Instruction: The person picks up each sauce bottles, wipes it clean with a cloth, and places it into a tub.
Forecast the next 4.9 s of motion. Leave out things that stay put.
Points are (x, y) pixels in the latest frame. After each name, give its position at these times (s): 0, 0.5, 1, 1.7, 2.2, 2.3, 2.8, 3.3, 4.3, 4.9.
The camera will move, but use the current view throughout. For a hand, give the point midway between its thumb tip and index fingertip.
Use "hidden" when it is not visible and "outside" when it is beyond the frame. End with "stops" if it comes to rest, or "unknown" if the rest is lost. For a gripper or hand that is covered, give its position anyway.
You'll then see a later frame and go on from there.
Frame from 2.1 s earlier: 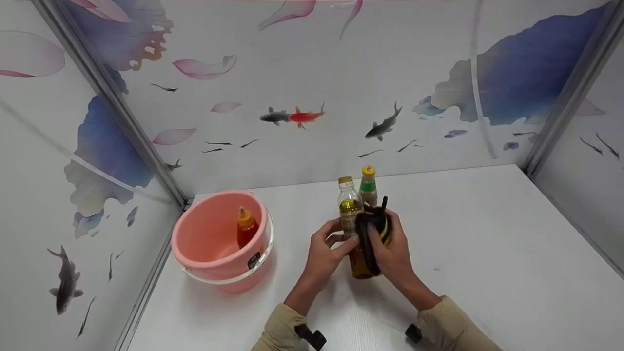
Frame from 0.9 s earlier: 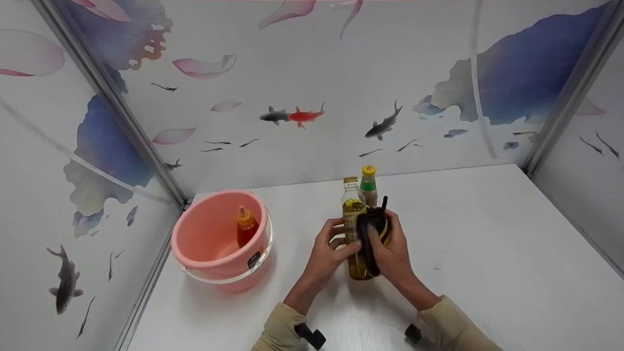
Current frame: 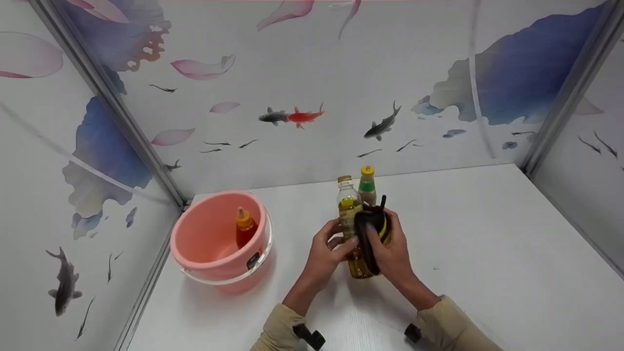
clear oil bottle with gold cap: (352, 222) (344, 218) (349, 221) (354, 224) (356, 230) (356, 230) (350, 223) (326, 206) (240, 196) (207, 197)
black and yellow cloth: (371, 230) (368, 233) (368, 234) (372, 231) (374, 230) (374, 230) (372, 231) (364, 238) (364, 243) (364, 243)
left hand: (358, 228) (351, 223) (355, 228) (361, 231) (362, 235) (363, 235) (358, 229) (331, 208) (248, 202) (216, 201)

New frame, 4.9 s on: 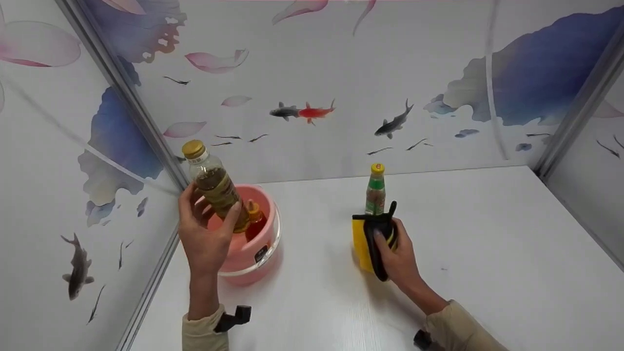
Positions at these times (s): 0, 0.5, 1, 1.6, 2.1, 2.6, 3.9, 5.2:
clear oil bottle with gold cap: (218, 189) (228, 204) (236, 211) (243, 218) (243, 219) (248, 217) (252, 223) (252, 223)
black and yellow cloth: (372, 241) (372, 241) (372, 241) (373, 240) (373, 241) (373, 240) (381, 236) (406, 237)
left hand: (227, 194) (233, 200) (245, 209) (252, 212) (255, 212) (254, 205) (332, 205) (374, 202)
right hand: (380, 225) (380, 225) (381, 224) (380, 225) (380, 225) (381, 224) (391, 221) (417, 221)

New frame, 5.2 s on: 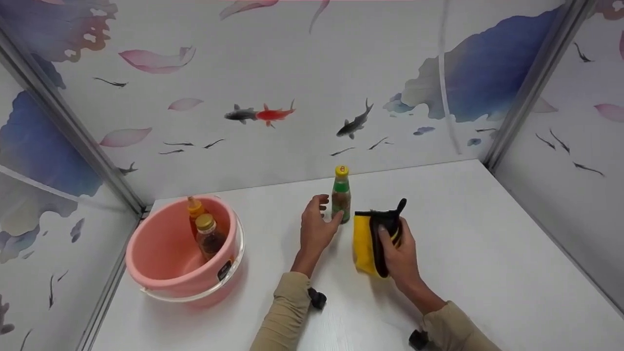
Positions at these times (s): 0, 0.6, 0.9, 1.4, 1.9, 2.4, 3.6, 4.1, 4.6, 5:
green-labelled sauce bottle with yellow cap: (341, 195) (341, 194) (338, 200) (331, 209) (334, 229) (343, 233) (327, 222) (345, 238) (335, 225) (330, 220)
black and yellow cloth: (374, 239) (374, 238) (374, 237) (372, 231) (363, 224) (363, 214) (350, 228) (362, 220) (355, 223) (352, 226)
left hand: (341, 204) (347, 198) (345, 203) (338, 214) (342, 229) (353, 231) (335, 221) (354, 237) (340, 225) (336, 223)
right hand: (384, 222) (384, 221) (384, 221) (380, 217) (368, 210) (360, 202) (348, 214) (360, 208) (354, 211) (351, 214)

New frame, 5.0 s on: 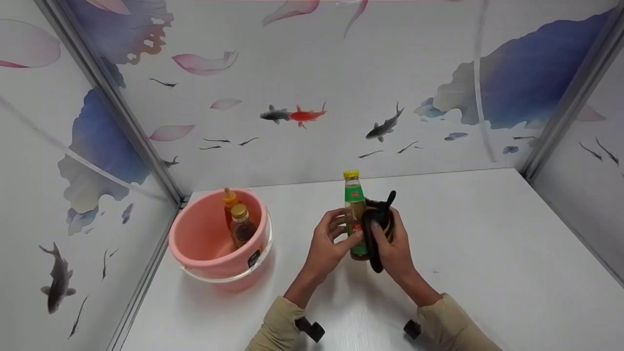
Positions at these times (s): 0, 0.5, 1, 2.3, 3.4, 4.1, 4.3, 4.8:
green-labelled sauce bottle with yellow cap: (356, 216) (364, 224) (369, 234) (357, 223) (361, 228) (350, 215) (353, 219) (359, 228)
left hand: (361, 221) (370, 228) (378, 238) (362, 227) (370, 233) (357, 221) (360, 224) (370, 233)

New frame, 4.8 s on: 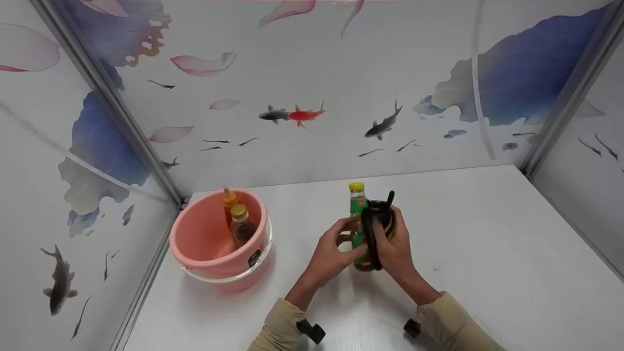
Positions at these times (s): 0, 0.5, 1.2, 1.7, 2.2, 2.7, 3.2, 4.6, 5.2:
green-labelled sauce bottle with yellow cap: (359, 226) (368, 235) (359, 223) (348, 213) (355, 219) (365, 229) (367, 234) (355, 218) (363, 228)
left hand: (370, 231) (376, 238) (365, 226) (356, 218) (361, 222) (373, 232) (376, 236) (360, 221) (372, 234)

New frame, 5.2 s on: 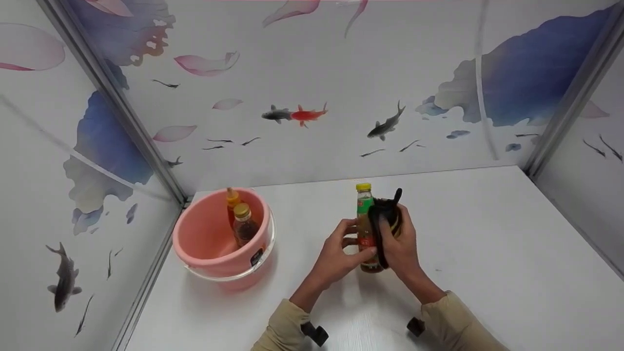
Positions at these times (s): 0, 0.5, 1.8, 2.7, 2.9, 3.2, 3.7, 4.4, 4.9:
green-labelled sauce bottle with yellow cap: (366, 228) (371, 238) (362, 222) (370, 234) (368, 230) (363, 223) (357, 217) (362, 222) (367, 230)
left hand: (374, 234) (380, 243) (369, 225) (379, 236) (375, 233) (369, 227) (363, 221) (367, 225) (374, 235)

